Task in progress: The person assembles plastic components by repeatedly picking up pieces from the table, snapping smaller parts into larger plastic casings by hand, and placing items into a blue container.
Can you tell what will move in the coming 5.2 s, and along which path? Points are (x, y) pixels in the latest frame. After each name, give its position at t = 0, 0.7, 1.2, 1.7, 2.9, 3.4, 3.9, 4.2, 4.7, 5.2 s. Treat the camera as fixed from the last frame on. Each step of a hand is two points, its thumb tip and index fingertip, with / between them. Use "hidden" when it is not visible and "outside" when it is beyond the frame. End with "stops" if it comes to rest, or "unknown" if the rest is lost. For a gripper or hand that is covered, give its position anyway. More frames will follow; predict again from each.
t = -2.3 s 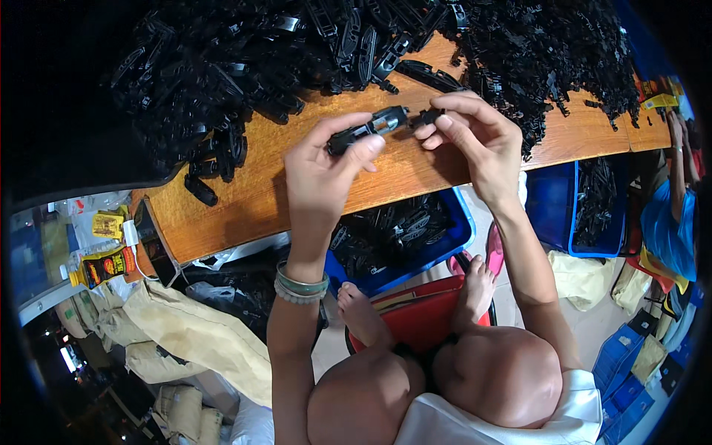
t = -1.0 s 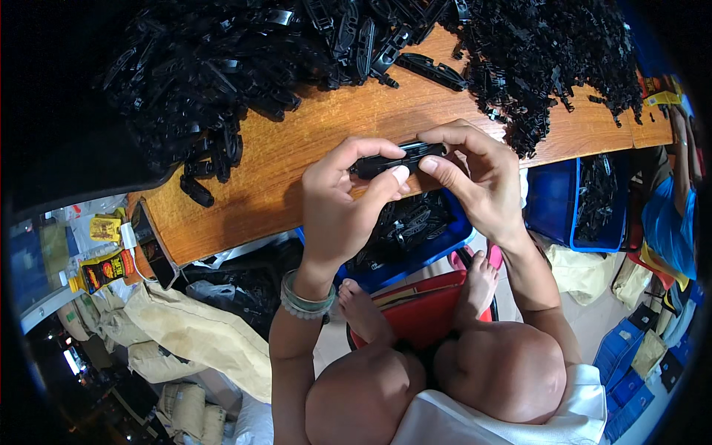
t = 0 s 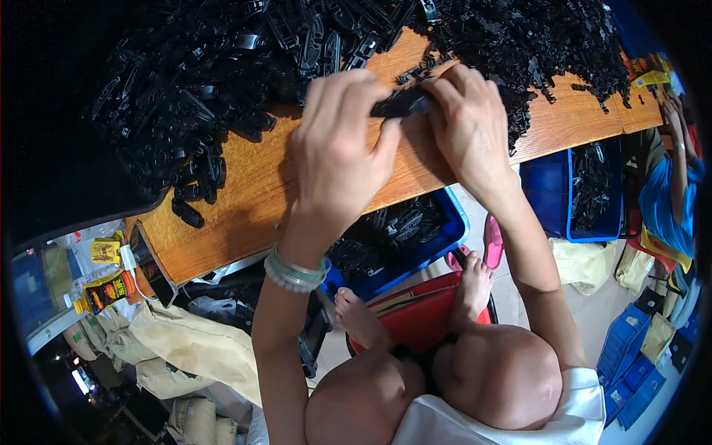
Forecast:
long black plastic casing: (398, 105) (340, 176) (371, 194) (360, 193) hidden hidden hidden hidden hidden hidden
small black plastic insert: hidden (402, 129) (373, 169) (377, 187) hidden hidden hidden hidden hidden hidden
long black plastic casing: hidden hidden hidden hidden (336, 111) (357, 164) (366, 194) hidden hidden hidden
small black plastic insert: hidden hidden hidden hidden (397, 98) (369, 157) hidden hidden hidden hidden
long black plastic casing: hidden hidden hidden hidden hidden (351, 108) (351, 108) (371, 94) (349, 115) (356, 165)
small black plastic insert: hidden hidden hidden hidden hidden hidden hidden hidden (406, 117) (376, 157)
left hand: (379, 114)/(386, 95) (355, 183)/(342, 164) (383, 192)/(357, 143) (373, 201)/(371, 177) (344, 122)/(326, 104) (377, 177)/(373, 149) (374, 196)/(377, 173) (366, 118)/(346, 101) (341, 148)/(331, 137) (353, 176)/(342, 148)
right hand: (434, 105)/(431, 89) (416, 138)/(412, 120) (403, 169)/(389, 152) (402, 194)/(389, 175) (424, 109)/(422, 101) (405, 156)/(389, 145) (402, 212)/(398, 189) (412, 154)/(411, 141) (421, 131)/(426, 123) (407, 160)/(400, 147)

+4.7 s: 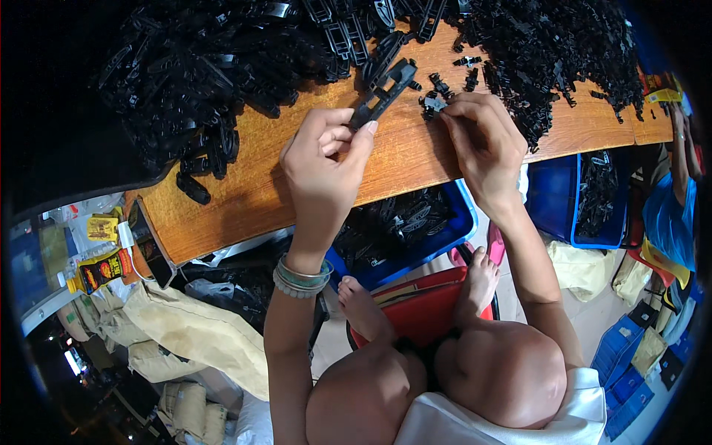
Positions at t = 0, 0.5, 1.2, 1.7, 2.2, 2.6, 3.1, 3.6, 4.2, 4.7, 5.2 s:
long black plastic casing: (383, 95) (394, 143) (404, 223) hidden hidden hidden hidden hidden hidden hidden hidden
small black plastic insert: (435, 105) (408, 139) hidden hidden hidden hidden hidden hidden hidden hidden hidden
long black plastic casing: (380, 58) (380, 58) (380, 58) (380, 65) (373, 135) (407, 166) (392, 169) hidden hidden hidden hidden
small black plastic insert: (413, 83) (413, 83) (413, 83) (417, 99) (422, 115) (421, 129) (410, 164) hidden hidden hidden hidden
long black plastic casing: hidden hidden hidden hidden hidden hidden hidden hidden hidden (384, 97) (375, 124)
small black plastic insert: hidden hidden hidden hidden (403, 41) (403, 41) (403, 41) (403, 41) (410, 40) (415, 39) (387, 118)
left hand: (368, 129)/(357, 117) (382, 157)/(373, 127) (384, 155)/(385, 128) (380, 77)/(357, 68) (379, 149)/(367, 125) (403, 168)/(390, 132) (410, 176)/(405, 151) (382, 111)/(394, 106) (389, 14)/(361, 5) (380, 105)/(363, 90) (388, 132)/(385, 109)
right hand: (449, 120)/(455, 112) (438, 146)/(435, 131) (431, 216)/(422, 200) (408, 84)/(407, 69) (439, 119)/(434, 98) (448, 136)/(441, 119) (437, 161)/(432, 148) (428, 222)/(411, 207) (410, 42)/(414, 41) (438, 51)/(433, 41) (420, 129)/(412, 112)

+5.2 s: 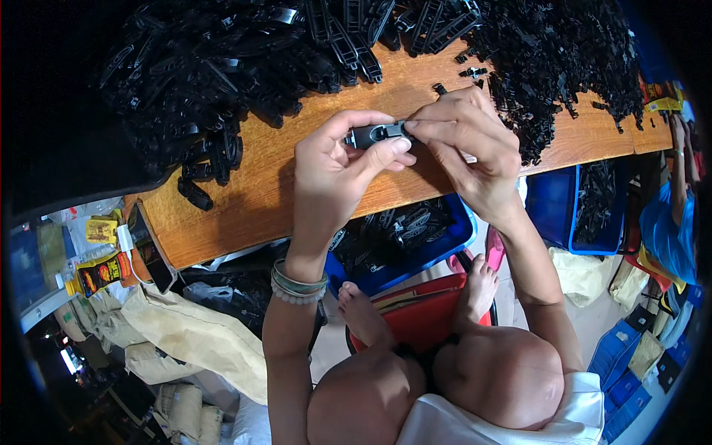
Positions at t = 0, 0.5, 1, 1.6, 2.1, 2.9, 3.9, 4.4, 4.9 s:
long black plastic casing: (382, 135) (408, 213) hidden hidden hidden hidden hidden hidden hidden
long black plastic casing: (365, 58) (365, 58) (366, 67) (380, 143) (385, 157) hidden hidden hidden hidden
small black plastic insert: (436, 118) (436, 118) (439, 127) (443, 138) (408, 158) hidden hidden hidden hidden
long black plastic casing: hidden hidden hidden hidden hidden hidden (409, 136) (409, 157) (409, 158)
small black plastic insert: hidden hidden (430, 69) (430, 69) (430, 69) (430, 69) (430, 121) (425, 151) (423, 157)
left hand: (395, 143)/(392, 120) (394, 162)/(406, 158) (369, 100)/(386, 77) (341, 148)/(345, 128) (388, 159)/(371, 139) (407, 58)/(399, 50) (416, 146)/(410, 119) (419, 173)/(403, 144) (411, 170)/(409, 149)
right hand: (426, 140)/(419, 124) (440, 208)/(439, 189) (429, 119)/(437, 109) (454, 144)/(446, 123) (427, 165)/(424, 147) (426, 138)/(424, 131) (450, 127)/(441, 121) (443, 150)/(442, 143) (435, 165)/(434, 146)

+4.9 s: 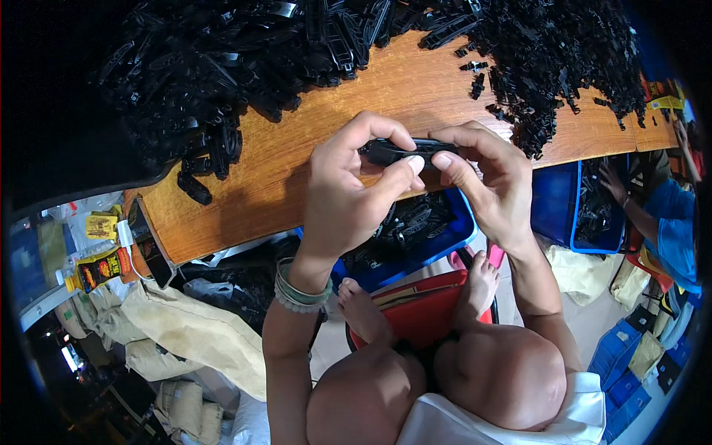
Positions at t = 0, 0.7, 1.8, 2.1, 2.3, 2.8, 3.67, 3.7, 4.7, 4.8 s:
long black plastic casing: (448, 31) hidden (431, 134) (422, 140) (410, 137) (416, 222) hidden hidden hidden hidden
small black plastic insert: hidden hidden (455, 131) (441, 134) (429, 136) hidden hidden hidden hidden hidden
long black plastic casing: hidden hidden hidden hidden hidden hidden (410, 74) (410, 84) (415, 134) (417, 135)
small black plastic insert: hidden hidden hidden hidden hidden hidden (448, 108) (448, 110) (431, 132) (429, 134)
left hand: (409, 164)/(407, 143) (461, 32)/(454, 20) (440, 151)/(420, 93) (434, 155)/(423, 128) (425, 148)/(414, 125) (386, 144)/(401, 133) (403, 84)/(393, 67) (404, 96)/(395, 78) (427, 144)/(412, 122) (422, 143)/(409, 126)
right hand: (434, 159)/(432, 140) (470, 68)/(462, 57) (476, 129)/(461, 113) (461, 138)/(457, 123) (454, 143)/(451, 121) (440, 214)/(429, 199) (463, 112)/(459, 99) (466, 115)/(461, 103) (449, 144)/(453, 127) (446, 146)/(446, 125)

